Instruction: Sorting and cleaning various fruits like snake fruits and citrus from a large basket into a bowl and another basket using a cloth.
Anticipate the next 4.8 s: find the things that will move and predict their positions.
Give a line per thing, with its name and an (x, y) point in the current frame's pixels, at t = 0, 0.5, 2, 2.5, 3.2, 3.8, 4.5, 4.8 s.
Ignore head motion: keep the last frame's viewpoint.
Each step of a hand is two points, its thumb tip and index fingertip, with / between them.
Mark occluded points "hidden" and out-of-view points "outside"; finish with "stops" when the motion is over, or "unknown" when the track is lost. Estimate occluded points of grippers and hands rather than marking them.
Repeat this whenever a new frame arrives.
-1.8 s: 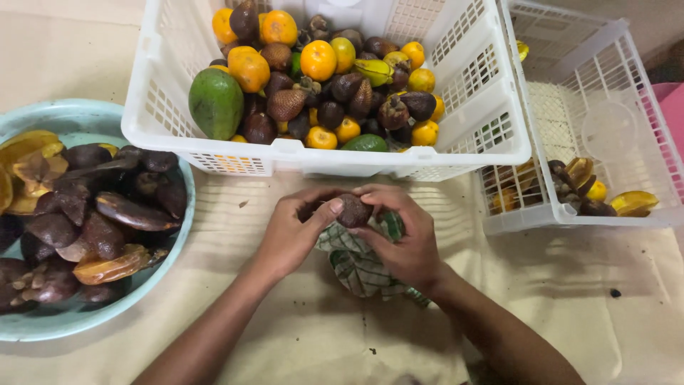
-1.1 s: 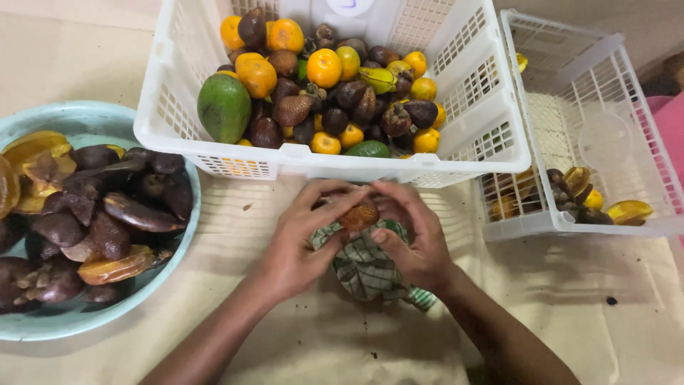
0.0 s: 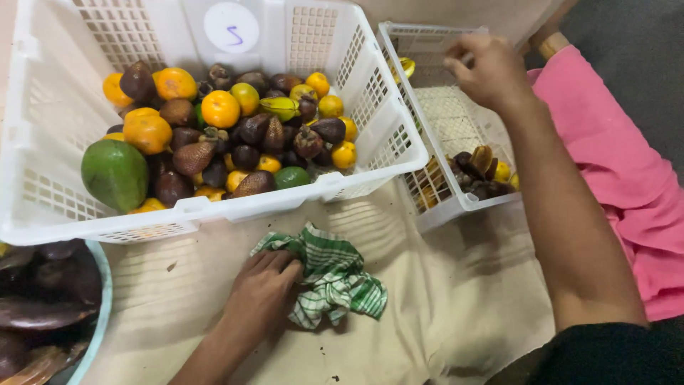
dark brown snake fruit: hidden hidden (311, 270) (307, 275) (274, 253) (264, 248) (298, 259) (296, 266)
green and white checked cloth: (326, 278) (326, 278) (326, 278) (326, 278) (318, 284) (317, 278) (309, 277) (319, 273)
left hand: (294, 285)/(294, 279) (298, 285)/(294, 276) (298, 277)/(294, 248) (298, 279)/(297, 260) (269, 249)/(278, 241) (265, 249)/(274, 245) (284, 267)/(306, 246) (278, 263)/(308, 248)
right hand: (448, 67)/(446, 64) (433, 152)/(424, 153) (315, 285)/(329, 264) (311, 290)/(326, 266) (324, 254)/(328, 256) (345, 261)/(333, 228) (315, 291)/(305, 280) (329, 272)/(317, 255)

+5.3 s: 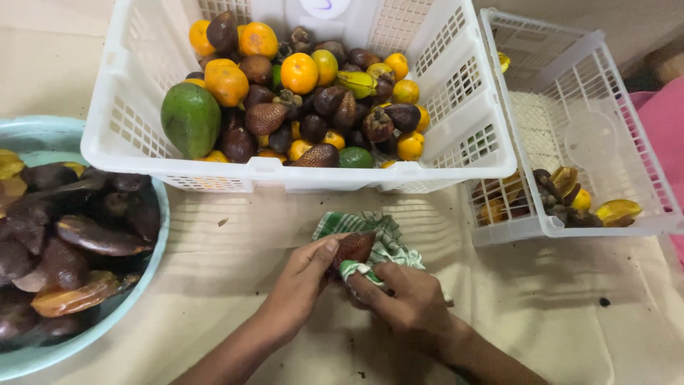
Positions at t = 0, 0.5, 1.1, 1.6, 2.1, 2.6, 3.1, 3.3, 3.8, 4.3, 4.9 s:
dark brown snake fruit: (354, 250) (342, 258) (346, 258) (348, 258) (347, 254) (351, 249) (349, 253) (347, 248) (342, 262) (357, 271) (365, 260)
green and white checked cloth: (374, 248) (370, 250) (377, 246) (376, 250) (376, 246) (381, 249) (376, 249) (380, 244) (376, 249) (373, 247) (389, 267)
left hand: (337, 242)/(363, 241) (337, 243)/(360, 243) (336, 242)/(362, 242) (339, 241)/(364, 246) (336, 240)/(360, 242) (333, 238)/(357, 236) (333, 241)/(356, 240) (328, 239)/(352, 237) (333, 241)/(353, 249) (353, 258)/(366, 245) (357, 257)/(378, 238)
right hand: (364, 282)/(357, 270) (368, 272)/(363, 252) (370, 277)/(363, 258) (374, 270)/(368, 250) (359, 288)/(365, 256) (355, 285)/(356, 260) (372, 271)/(377, 238) (351, 289)/(357, 272) (380, 285)/(375, 266) (384, 279)/(371, 255) (416, 279)/(408, 267)

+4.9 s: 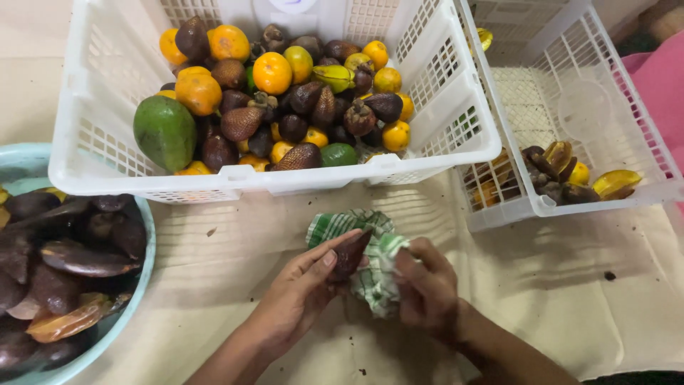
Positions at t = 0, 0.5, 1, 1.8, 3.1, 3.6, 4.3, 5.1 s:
dark brown snake fruit: (347, 257) (350, 260) (344, 251) (340, 251) (339, 245) (332, 247) (342, 249) (341, 251)
green and white checked cloth: (374, 261) (373, 250) (372, 259) (369, 256) (369, 240) (361, 240) stops
left hand: (337, 255)/(361, 232) (335, 264)/(363, 242) (326, 250)/(356, 239) (324, 249)/(349, 237) (320, 242)/(343, 225) (316, 243)/(335, 228) (328, 248)/(338, 228) (334, 256)/(339, 233)
right hand: (398, 272)/(390, 260) (370, 274)/(372, 238) (384, 260)/(375, 236) (380, 268)/(365, 243) (349, 284)/(339, 265) (361, 259)/(353, 234) (370, 262)/(359, 236) (370, 267)/(354, 243)

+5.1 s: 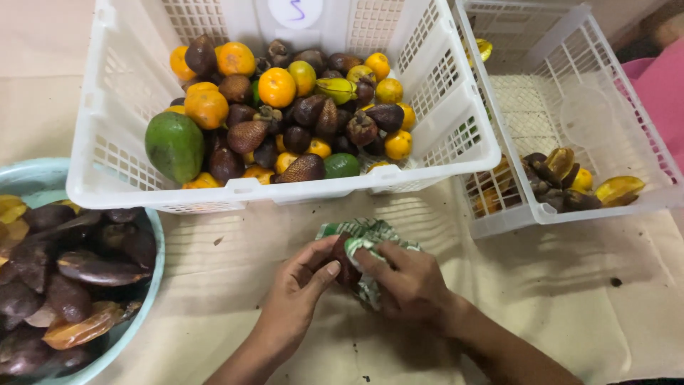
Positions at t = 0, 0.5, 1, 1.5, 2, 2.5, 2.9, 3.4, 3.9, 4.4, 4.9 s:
dark brown snake fruit: (344, 260) (351, 261) (338, 248) (350, 261) (357, 253) (345, 243) (356, 252) (347, 243) (349, 249) (356, 256) (347, 249)
green and white checked cloth: (366, 249) (380, 258) (393, 234) stops
left hand: (337, 265)/(343, 242) (337, 265)/(342, 243) (329, 258)/(329, 232) (342, 270)/(343, 246) (339, 255)/(346, 245) (340, 263)/(341, 230) (343, 269)/(349, 231) (347, 265)/(343, 236) (345, 266)/(345, 238) (339, 256)/(343, 236) (346, 264)/(338, 235)
right hand: (373, 275)/(357, 253) (389, 242)/(375, 218) (427, 243)/(463, 234) (360, 282)/(358, 252) (371, 259)/(363, 244) (356, 263)/(354, 235) (364, 262)/(360, 236) (370, 262)/(361, 237) (359, 268)/(358, 231) (377, 262)/(366, 247) (375, 258)/(372, 224)

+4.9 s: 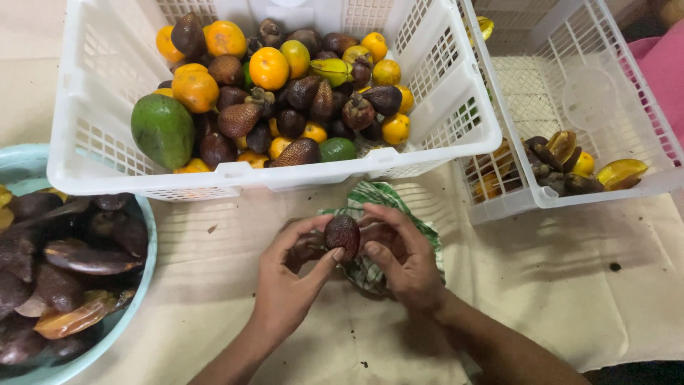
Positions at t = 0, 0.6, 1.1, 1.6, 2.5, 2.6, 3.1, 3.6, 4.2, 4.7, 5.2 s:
dark brown snake fruit: (342, 236) (354, 243) (351, 248) (356, 245) (345, 256) (345, 261) (361, 259) (350, 256) (357, 123) (322, 130) (322, 130)
left hand: (341, 252)/(333, 222) (347, 262)/(344, 231) (346, 264)/(344, 235) (357, 275)/(349, 225) (343, 255)/(339, 255) (346, 261)/(338, 263) (360, 280)/(356, 239) (347, 261)/(347, 253) (347, 274)/(350, 264) (345, 279)/(333, 272) (345, 278)/(339, 267)
right hand: (371, 245)/(367, 211) (368, 251)/(361, 227) (365, 257)/(354, 225) (368, 246)/(362, 211) (349, 279)/(346, 228) (347, 277)/(344, 232) (369, 281)/(356, 245) (345, 288)/(344, 251) (352, 163)/(364, 99) (411, 48)/(412, 16) (515, 129)/(500, 132)

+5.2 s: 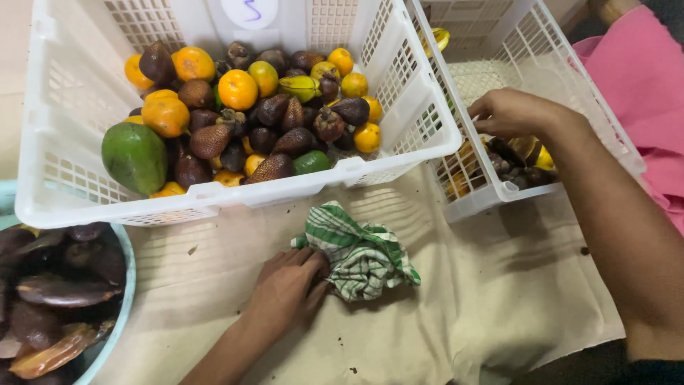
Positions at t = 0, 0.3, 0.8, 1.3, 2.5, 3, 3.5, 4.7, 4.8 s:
reddish pointed snake fruit: hidden hidden hidden (527, 58) (313, 235) (309, 229) (309, 229) (299, 231) (297, 230)
green and white checked cloth: (358, 255) (358, 255) (358, 255) (358, 255) (343, 251) (340, 256) (340, 257) (332, 256) (329, 255)
left hand: (329, 283)/(322, 273) (329, 283)/(322, 273) (329, 284)/(322, 272) (330, 282)/(322, 269) (320, 255)/(305, 227) (308, 242)/(307, 215) (303, 240)/(306, 218) (294, 244)/(306, 222) (291, 242)/(304, 220)
right hand: (478, 127)/(465, 130) (474, 142)/(470, 143) (467, 151)/(459, 145) (532, 72)/(531, 42) (352, 241)/(356, 234) (347, 251)/(353, 236) (345, 248)/(345, 233) (313, 302)/(319, 249) (316, 292)/(316, 249)

